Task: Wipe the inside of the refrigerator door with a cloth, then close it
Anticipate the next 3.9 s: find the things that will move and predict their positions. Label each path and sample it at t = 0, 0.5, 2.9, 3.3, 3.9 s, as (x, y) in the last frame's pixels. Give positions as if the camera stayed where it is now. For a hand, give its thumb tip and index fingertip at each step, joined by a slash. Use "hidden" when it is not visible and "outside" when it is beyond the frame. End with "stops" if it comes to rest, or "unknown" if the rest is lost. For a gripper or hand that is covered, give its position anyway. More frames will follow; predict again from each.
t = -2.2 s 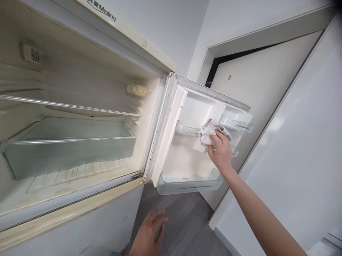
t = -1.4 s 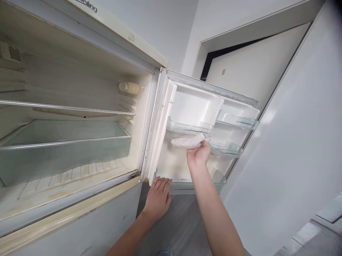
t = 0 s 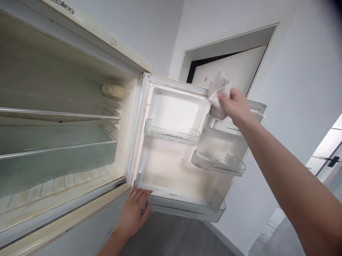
white cloth: (219, 94) (221, 114) (216, 121) (253, 120) (280, 111)
right hand: (224, 94)/(223, 96) (223, 111)/(222, 111) (214, 124)/(216, 123) (258, 118)/(255, 121) (280, 114)/(279, 120)

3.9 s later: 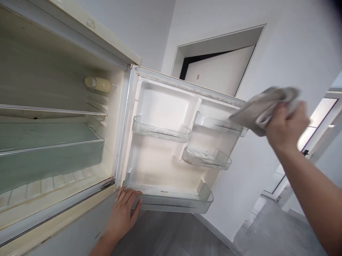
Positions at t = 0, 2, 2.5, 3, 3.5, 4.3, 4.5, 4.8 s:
white cloth: (265, 109) (213, 136) (194, 143) (208, 141) (206, 150) (219, 151) (235, 155) (197, 165)
right hand: (265, 112)/(264, 117) (210, 142)/(196, 137) (195, 147)/(191, 148) (219, 144)/(205, 142) (210, 147)/(210, 152) (224, 144)/(228, 150) (242, 149)/(242, 155) (199, 161)/(197, 157)

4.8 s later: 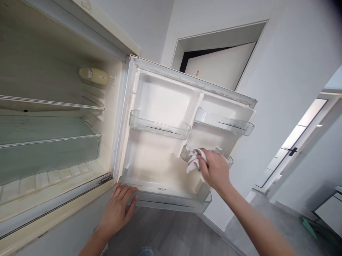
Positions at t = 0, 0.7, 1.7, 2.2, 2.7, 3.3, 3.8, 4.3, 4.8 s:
white cloth: (196, 160) (211, 159) (193, 164) (208, 166) (178, 165) (157, 144) (142, 139) (140, 160) (140, 160)
refrigerator door with clear shelves: (181, 138) (180, 137) (181, 137) (179, 137) (180, 138) (185, 141) (186, 140) (185, 140) (186, 143)
right hand: (198, 156)/(196, 153) (207, 164)/(211, 155) (193, 161)/(197, 156) (215, 165)/(210, 156) (182, 164)/(181, 160) (158, 153)/(161, 139) (137, 146)/(140, 132) (138, 172)/(133, 165) (139, 172)/(131, 165)

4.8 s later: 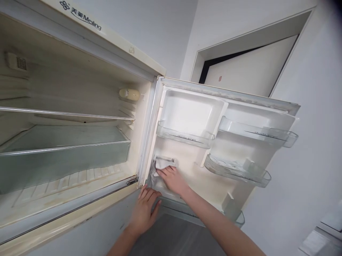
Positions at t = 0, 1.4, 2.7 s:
white cloth: (163, 166) (222, 183) (163, 160)
refrigerator door with clear shelves: (211, 152) (206, 147) (212, 149)
left hand: (158, 201)/(162, 198) (158, 201)/(162, 195) (155, 203)/(164, 191)
right hand: (162, 177)/(155, 170) (231, 187)/(223, 179) (159, 171)/(156, 163)

